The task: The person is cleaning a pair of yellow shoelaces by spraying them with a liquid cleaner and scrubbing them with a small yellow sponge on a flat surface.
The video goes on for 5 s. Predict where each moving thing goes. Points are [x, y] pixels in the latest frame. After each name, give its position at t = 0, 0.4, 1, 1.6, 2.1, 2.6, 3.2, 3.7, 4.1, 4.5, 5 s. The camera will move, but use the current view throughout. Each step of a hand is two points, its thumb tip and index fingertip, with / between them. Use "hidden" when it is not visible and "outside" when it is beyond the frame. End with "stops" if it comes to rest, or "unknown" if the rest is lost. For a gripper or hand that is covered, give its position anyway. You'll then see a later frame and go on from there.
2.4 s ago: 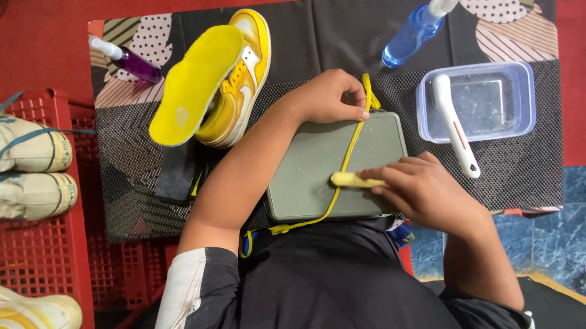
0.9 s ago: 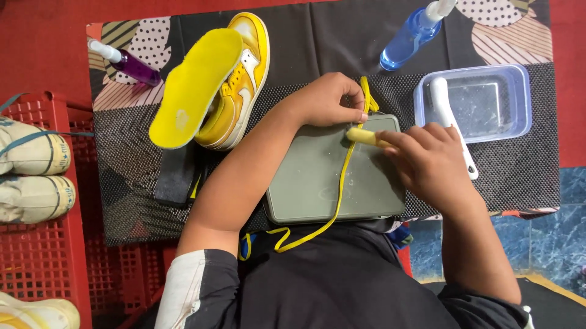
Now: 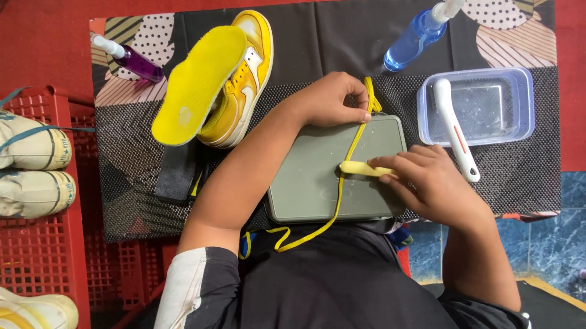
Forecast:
small yellow scrubbing brush: [367, 169] [380, 141] [376, 150] [370, 160] [370, 161] [366, 161] [377, 149] [377, 147] [372, 154] [371, 161] [382, 144]
right hand: [383, 179]/[371, 166] [395, 155]/[389, 140] [387, 164]/[384, 147] [388, 170]/[377, 155] [385, 173]/[377, 155] [387, 171]/[378, 158] [397, 161]/[387, 145] [392, 162]/[385, 145] [389, 165]/[379, 146] [393, 173]/[378, 154] [398, 160]/[391, 142]

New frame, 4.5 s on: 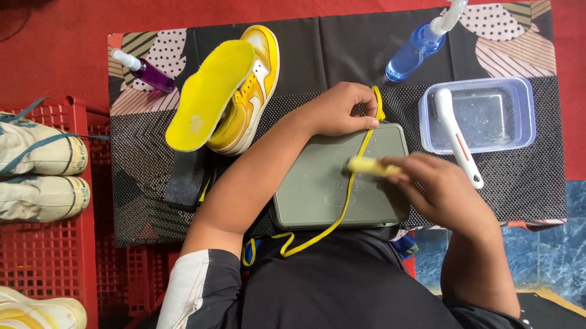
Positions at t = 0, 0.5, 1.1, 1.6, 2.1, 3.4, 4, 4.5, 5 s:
small yellow scrubbing brush: [375, 167] [385, 152] [367, 182] [382, 153] [364, 183] [369, 185] [371, 184] [372, 174] [375, 168]
right hand: [396, 179]/[380, 161] [400, 167]/[393, 150] [387, 192]/[378, 180] [396, 169]/[389, 152] [381, 194]/[376, 184] [391, 193]/[375, 178] [392, 194]/[377, 178] [392, 185]/[379, 167] [400, 180]/[383, 162]

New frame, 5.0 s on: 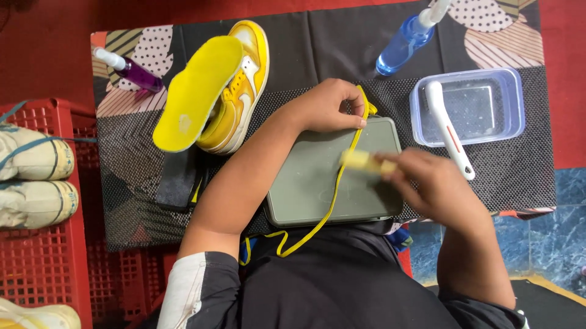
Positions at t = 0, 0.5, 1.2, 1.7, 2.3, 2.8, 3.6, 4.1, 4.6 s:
small yellow scrubbing brush: [368, 163] [357, 179] [359, 165] [362, 181] [370, 140] [371, 143] [360, 165] [359, 163] [356, 182]
left hand: [364, 125]/[355, 122] [363, 124]/[354, 121] [364, 118]/[354, 117] [366, 115]/[356, 112] [366, 115]/[360, 113] [367, 116]/[360, 114] [358, 136]/[355, 120] [358, 134]/[355, 119] [362, 127]/[356, 121]
right hand: [393, 174]/[375, 156] [377, 186]/[365, 174] [375, 180]/[367, 160] [381, 188]/[364, 175] [386, 158]/[376, 136] [386, 158]/[376, 140] [371, 174]/[366, 163] [371, 173]/[364, 159] [370, 190]/[361, 178]

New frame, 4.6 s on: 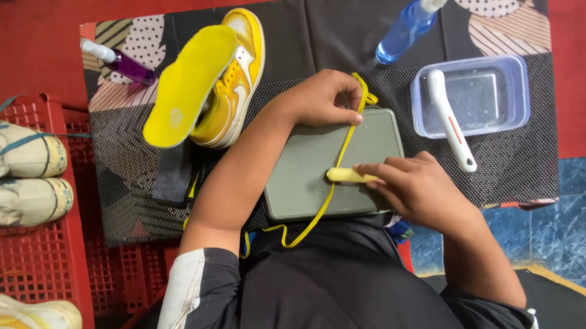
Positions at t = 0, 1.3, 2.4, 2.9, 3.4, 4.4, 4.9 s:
small yellow scrubbing brush: [354, 175] [358, 158] [369, 157] [366, 148] [368, 136] [352, 163] [351, 173]
yellow shoelace: [331, 189] [336, 184] [343, 184] [331, 185] stops
right hand: [369, 183]/[360, 171] [377, 170]/[372, 159] [399, 168]/[378, 151] [388, 161]/[373, 143] [389, 152]/[377, 132] [372, 170]/[363, 163] [370, 181]/[355, 167]

